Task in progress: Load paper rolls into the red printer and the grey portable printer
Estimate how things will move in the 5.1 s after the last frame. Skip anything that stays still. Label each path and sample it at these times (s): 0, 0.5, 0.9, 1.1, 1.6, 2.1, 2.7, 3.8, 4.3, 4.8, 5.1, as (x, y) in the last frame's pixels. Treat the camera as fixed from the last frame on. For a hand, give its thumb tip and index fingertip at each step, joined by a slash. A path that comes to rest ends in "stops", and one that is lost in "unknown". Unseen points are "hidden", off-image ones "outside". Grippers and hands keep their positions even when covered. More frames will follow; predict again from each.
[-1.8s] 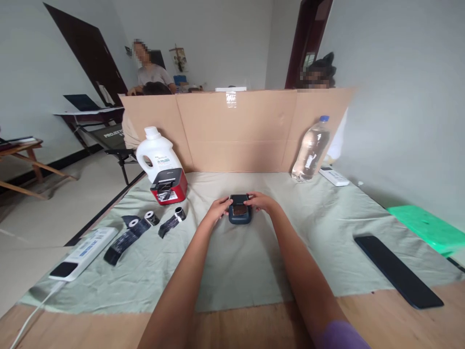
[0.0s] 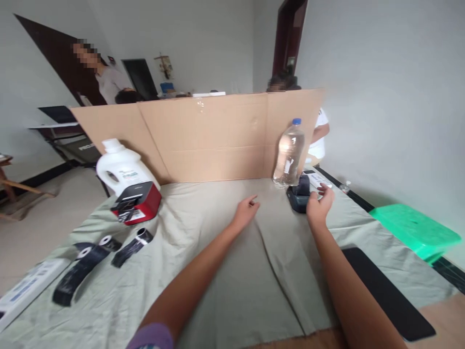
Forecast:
red printer with black lid: (138, 203) (138, 203) (136, 202) (137, 201) (173, 205) (206, 222) (204, 225) (201, 228) (197, 229) (191, 229) (189, 232)
wide black paper roll: hidden hidden hidden hidden hidden hidden hidden hidden (203, 228) (208, 222) (208, 213)
right hand: (312, 194)/(317, 185) (179, 216)/(176, 209) (139, 213)/(151, 191) (140, 211)/(154, 190) (182, 221)/(189, 194) (215, 237)/(222, 213) (213, 240)/(223, 213) (214, 241)/(225, 210) (222, 212)/(223, 197) (212, 213)/(207, 214) (211, 215)/(209, 215)

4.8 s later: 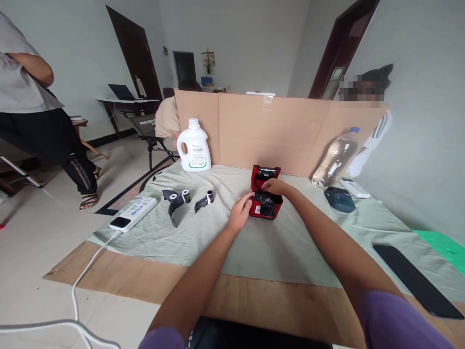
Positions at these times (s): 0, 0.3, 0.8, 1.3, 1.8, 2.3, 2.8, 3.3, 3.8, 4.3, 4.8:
red printer with black lid: (265, 195) (265, 196) (262, 196) (257, 190) (257, 190) (257, 190) (257, 190) (257, 190) (265, 196) (271, 194) (272, 194)
wide black paper roll: (185, 197) (185, 197) (185, 197) (185, 197) (185, 197) (185, 197) (188, 195) (190, 187) (266, 179) (269, 189) (267, 189)
wide black paper roll: (266, 197) (267, 191) (261, 171) (190, 186) (182, 182) hidden hidden hidden (197, 191) stops
right hand: (266, 193)/(261, 192) (264, 194)/(263, 193) (264, 162)/(260, 162) (189, 174)/(191, 175) (179, 170)/(189, 176) (192, 192)/(197, 184) (182, 188)/(189, 189) (192, 188)/(186, 182) (271, 174)/(270, 169) (270, 185)/(267, 183) (268, 185)/(266, 184)

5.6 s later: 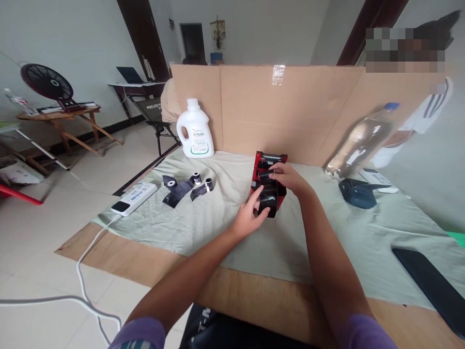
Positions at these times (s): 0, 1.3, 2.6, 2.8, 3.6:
left hand: (268, 208)/(260, 187) (266, 203)/(272, 201) (255, 181)/(254, 177) stops
right hand: (270, 177)/(268, 172) (284, 159)/(280, 159) (283, 184)/(277, 168) stops

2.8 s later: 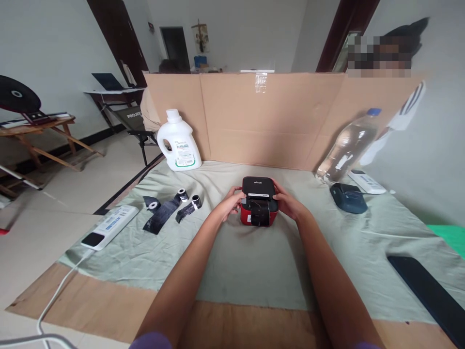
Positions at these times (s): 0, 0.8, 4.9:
red printer with black lid: (259, 201) (259, 200) (190, 172)
left hand: (246, 196)/(244, 190) (246, 196)/(244, 191) (267, 268)/(276, 245)
right hand: (274, 197)/(267, 180) (272, 197)/(266, 180) (339, 202)/(362, 199)

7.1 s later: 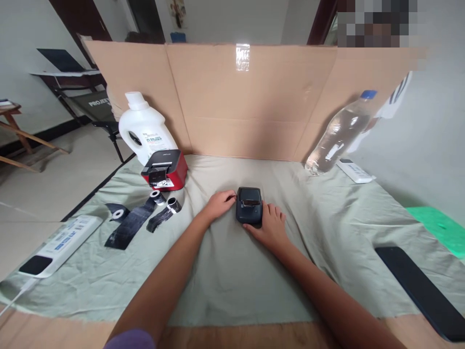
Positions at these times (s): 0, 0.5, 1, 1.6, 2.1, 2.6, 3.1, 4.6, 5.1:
small paper roll with black strip: hidden hidden hidden hidden (248, 204) (248, 204) (251, 198) (157, 199) (155, 201)
left hand: (235, 198)/(235, 202) (236, 199)/(233, 204) (235, 197)/(236, 201) (237, 193)/(242, 184) (236, 183)/(239, 191) (235, 184)/(237, 185) (225, 200)/(222, 185) (217, 232)/(221, 224) unknown
right hand: (245, 223)/(261, 202) (244, 223)/(260, 203) (245, 223)/(259, 203) (247, 222)/(257, 205) (251, 224)/(257, 203) (263, 197)/(258, 194) (250, 198)/(249, 194) (151, 198)/(161, 191) (151, 199)/(161, 194)

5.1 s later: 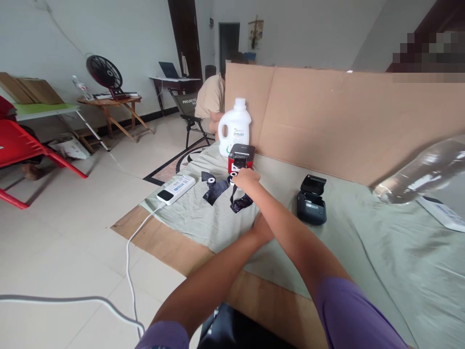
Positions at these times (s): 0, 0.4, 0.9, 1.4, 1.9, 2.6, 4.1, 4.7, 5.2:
small black paper roll: (246, 200) (246, 200) (256, 197) (305, 184) (317, 185) (316, 191) (317, 206) hidden hidden
right hand: (235, 178)/(240, 176) (240, 171)/(243, 179) (259, 199)/(259, 198) (302, 191)/(302, 184) (316, 190)/(313, 182) (323, 193)/(323, 188) (323, 186)/(320, 178) (315, 200)/(314, 192) (313, 201)/(315, 194)

